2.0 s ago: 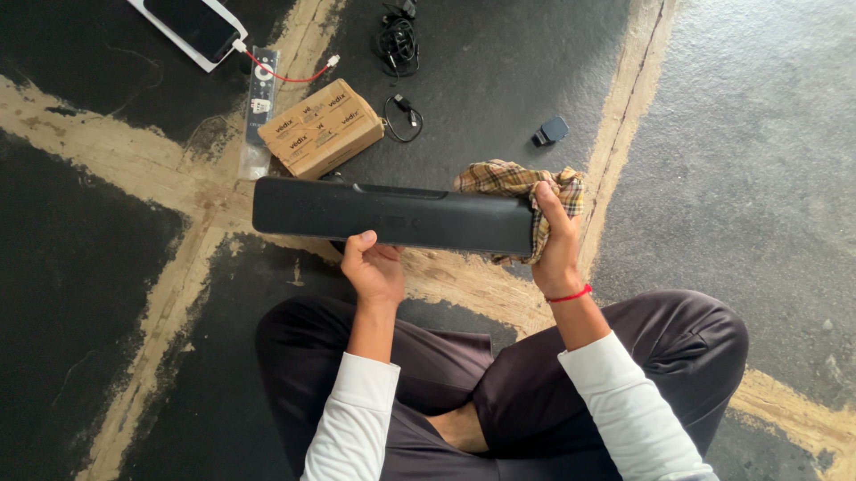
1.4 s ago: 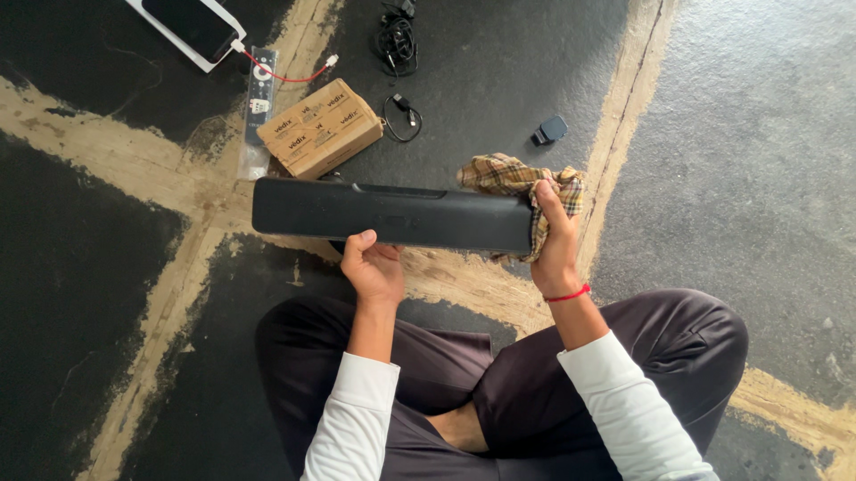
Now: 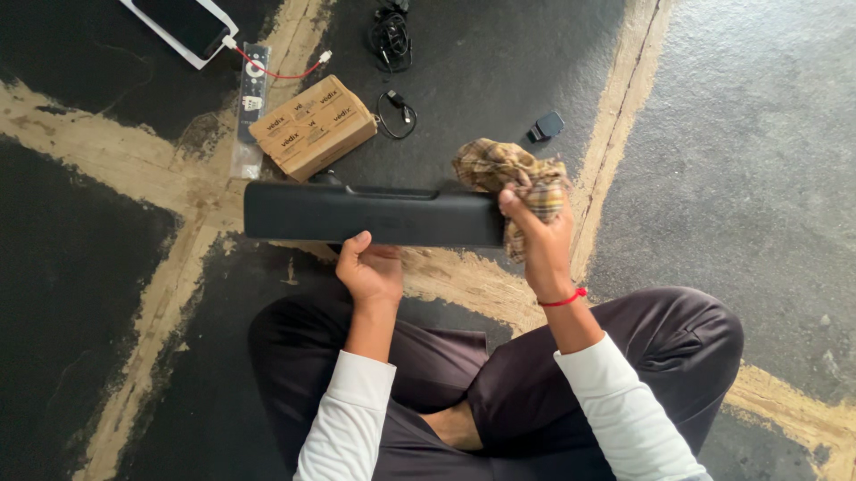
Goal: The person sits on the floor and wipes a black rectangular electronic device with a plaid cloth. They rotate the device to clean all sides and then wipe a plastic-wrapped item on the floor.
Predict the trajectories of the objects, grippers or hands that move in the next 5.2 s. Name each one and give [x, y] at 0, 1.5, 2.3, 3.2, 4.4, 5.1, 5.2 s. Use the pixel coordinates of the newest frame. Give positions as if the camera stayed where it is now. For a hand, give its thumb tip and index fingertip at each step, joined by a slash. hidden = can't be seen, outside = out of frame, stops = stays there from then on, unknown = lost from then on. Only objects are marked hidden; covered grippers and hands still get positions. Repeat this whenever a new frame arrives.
black soundbar speaker: [388, 216] [482, 194] [508, 183] [540, 175] [421, 230] [417, 233] [429, 233]
small plaid wiping cloth: [519, 180] [627, 163] [645, 180] [612, 200] [554, 213] [433, 229] [422, 236]
left hand: [363, 236]/[362, 227] [370, 215]/[359, 193] [393, 230]/[405, 209] [424, 239]/[434, 223] [367, 249]/[380, 231] [395, 256]/[404, 249] [404, 254]/[411, 248]
right hand: [505, 196]/[516, 179] [629, 174]/[623, 154] [651, 181]/[622, 150] [615, 174]/[607, 154] [533, 215]/[543, 203] [430, 291]/[430, 233] [419, 304]/[411, 241]

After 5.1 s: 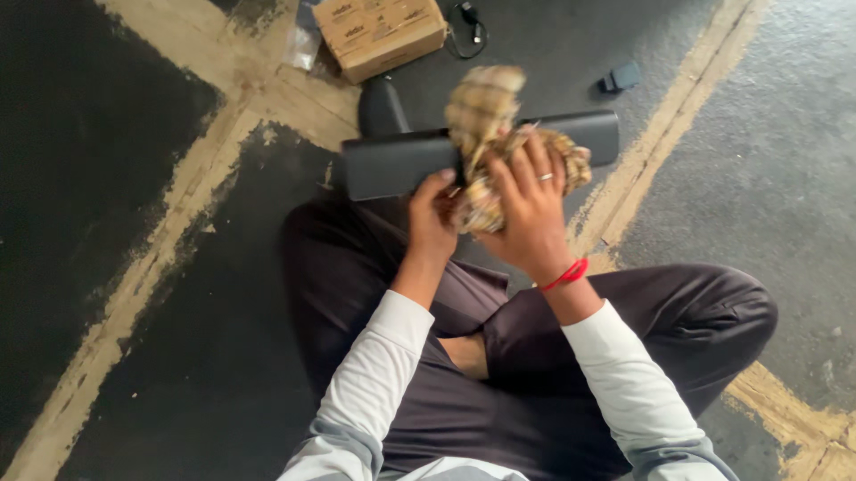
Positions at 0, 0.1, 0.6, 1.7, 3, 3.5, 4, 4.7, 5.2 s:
black soundbar speaker: [475, 155] [486, 158] [465, 154] [485, 155] [470, 142] [517, 142] [545, 191] outside hidden
small plaid wiping cloth: [498, 150] [485, 155] [588, 117] [627, 122] [611, 111] [691, 127] [714, 195] outside hidden
left hand: [443, 177]/[453, 172] [450, 178]/[457, 175] [435, 166]/[435, 155] [437, 165]/[428, 148] [426, 159]/[425, 146] [427, 161]/[411, 137] [420, 177]/[401, 140] outside unknown
right hand: [477, 215]/[495, 153] [463, 225]/[474, 157] [574, 134]/[603, 105] [638, 120]/[636, 116] [599, 129]/[609, 111] [665, 146]/[688, 132] [699, 209]/[721, 184] outside unknown

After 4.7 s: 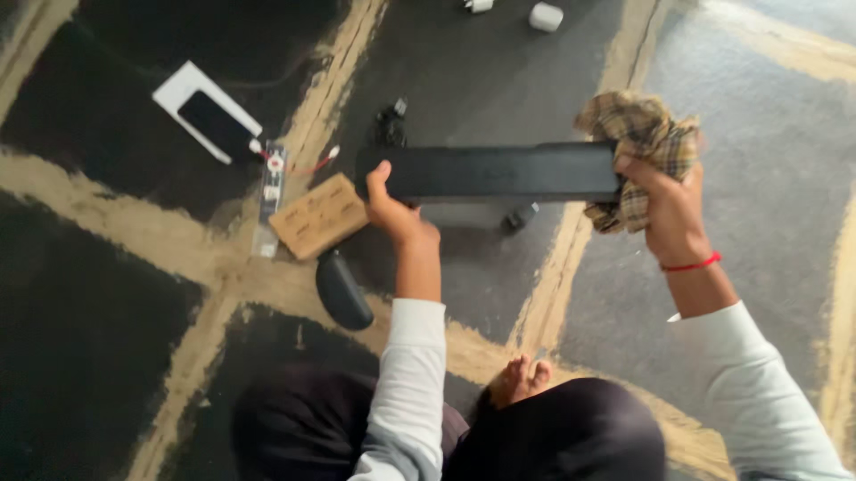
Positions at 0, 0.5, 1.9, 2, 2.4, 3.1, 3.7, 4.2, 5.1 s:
black soundbar speaker: [498, 172] outside hidden hidden hidden hidden hidden hidden hidden
left hand: [379, 164]/[385, 158] outside/[389, 14] unknown

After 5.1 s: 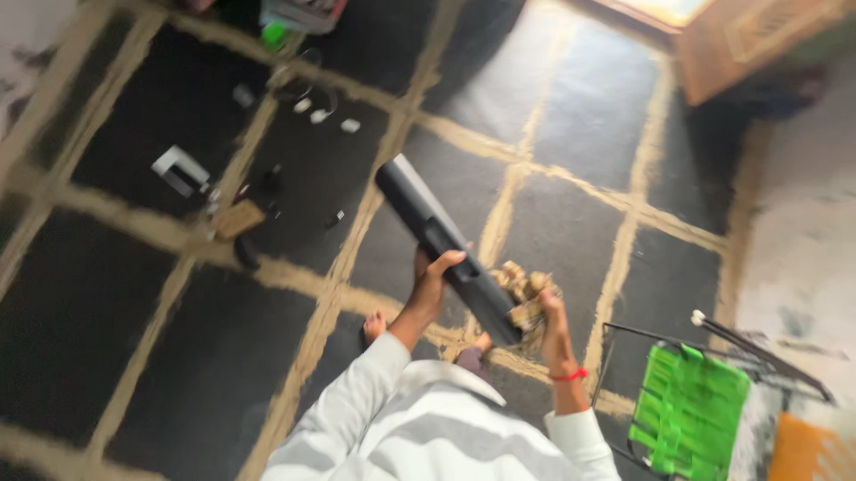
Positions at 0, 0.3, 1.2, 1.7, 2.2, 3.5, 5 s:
black soundbar speaker: [448, 249] [505, 240] [357, 214] [313, 237] [308, 186] outside outside
small plaid wiping cloth: [526, 297] [550, 251] [426, 209] [381, 186] [385, 130] outside outside
left hand: [459, 253]/[452, 237] [520, 251]/[505, 230] [385, 213]/[362, 209] [327, 225]/[305, 233] [273, 211]/[279, 195] outside outside
right hand: [548, 293]/[528, 281] [549, 232]/[536, 226] [440, 216]/[421, 193] [404, 213]/[385, 169] [401, 168]/[385, 127] outside outside

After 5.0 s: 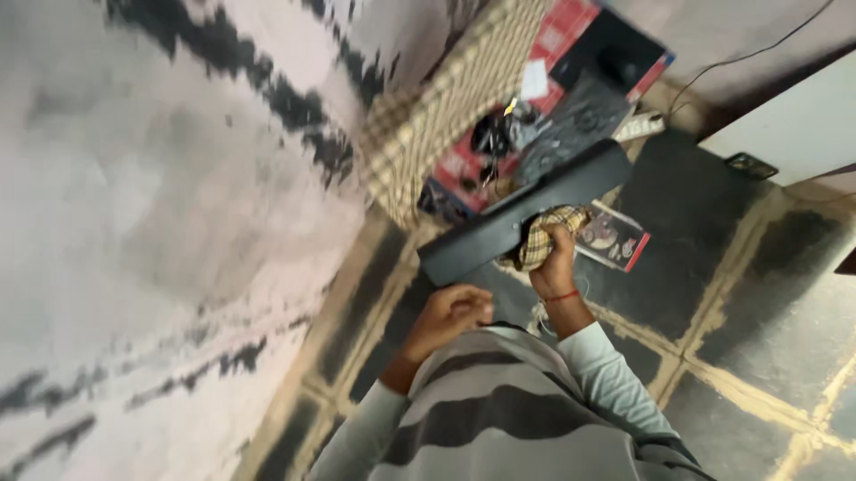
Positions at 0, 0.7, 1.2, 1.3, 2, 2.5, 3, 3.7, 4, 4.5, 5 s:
black soundbar speaker: [524, 211] [532, 167] [544, 129] [547, 130] [542, 124] [541, 132] [548, 137] [553, 118] [518, 119] [494, 110] [481, 116]
small plaid wiping cloth: [546, 235] [556, 179] [568, 138] [571, 137] [568, 135] [565, 142] [573, 148] [573, 134] [599, 115] [584, 138] [555, 140]
large plaid cover cloth: [448, 107] [467, 56] [485, 39] [485, 41] [480, 48] [481, 61] [496, 51] [447, 100] stops
left hand: [479, 294]/[485, 285] [476, 72]/[501, 29] [502, 33]/outside [506, 27]/outside [482, 56]/[472, 20] [475, 37]/[458, 19] [481, 57]/[465, 18] [501, 182]/[495, 168] [482, 185]/[481, 168] [454, 151]/[458, 151] [452, 134]/[452, 134]
right hand: [547, 221]/[541, 215] [558, 167]/[554, 161] [568, 130]/[564, 121] [569, 130]/[566, 124] [566, 125]/[557, 122] [563, 132]/[557, 127] [571, 139]/[566, 137] [571, 123]/[568, 118] [599, 106]/[609, 96] [587, 128]/[596, 113] [555, 137]/[556, 125]

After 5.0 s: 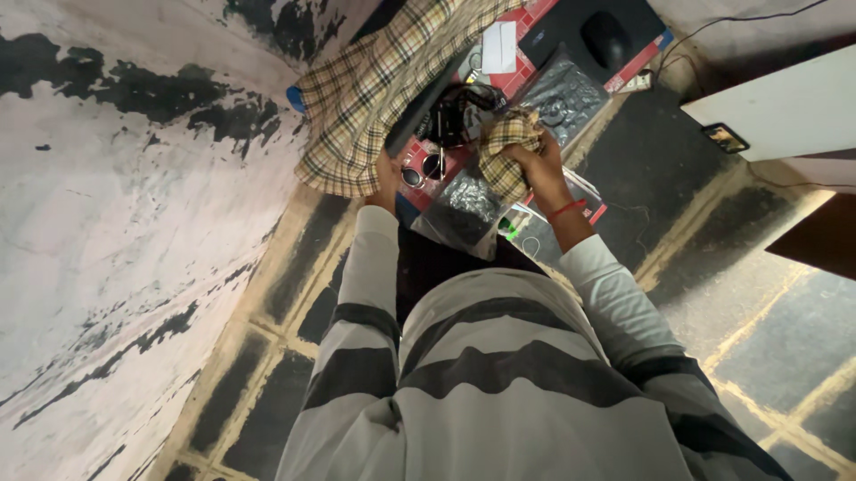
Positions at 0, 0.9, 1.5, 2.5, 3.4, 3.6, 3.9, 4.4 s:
black soundbar speaker: [431, 94] [434, 84] [443, 81] stops
small plaid wiping cloth: [508, 150] [509, 166] [508, 174] [552, 94] [555, 187] [558, 194] [541, 202] [514, 223]
plastic-wrapped keyboard: [508, 154] [508, 154] [508, 154] [519, 149] [541, 152] [550, 163] [552, 180] [513, 208]
left hand: [391, 118]/[394, 112] [382, 100]/[397, 105] [446, 147]/[439, 150] [473, 226]/[449, 179] [524, 203]/[504, 133] [529, 221]/[506, 144] [521, 239]/[507, 161] [485, 262]/[471, 180]
right hand: [509, 149]/[513, 130] [509, 170]/[520, 144] [511, 178]/[526, 156] [547, 128]/[572, 93] [561, 201]/[570, 183] [562, 200]/[569, 180] [537, 200]/[546, 181] [509, 225]/[525, 201]

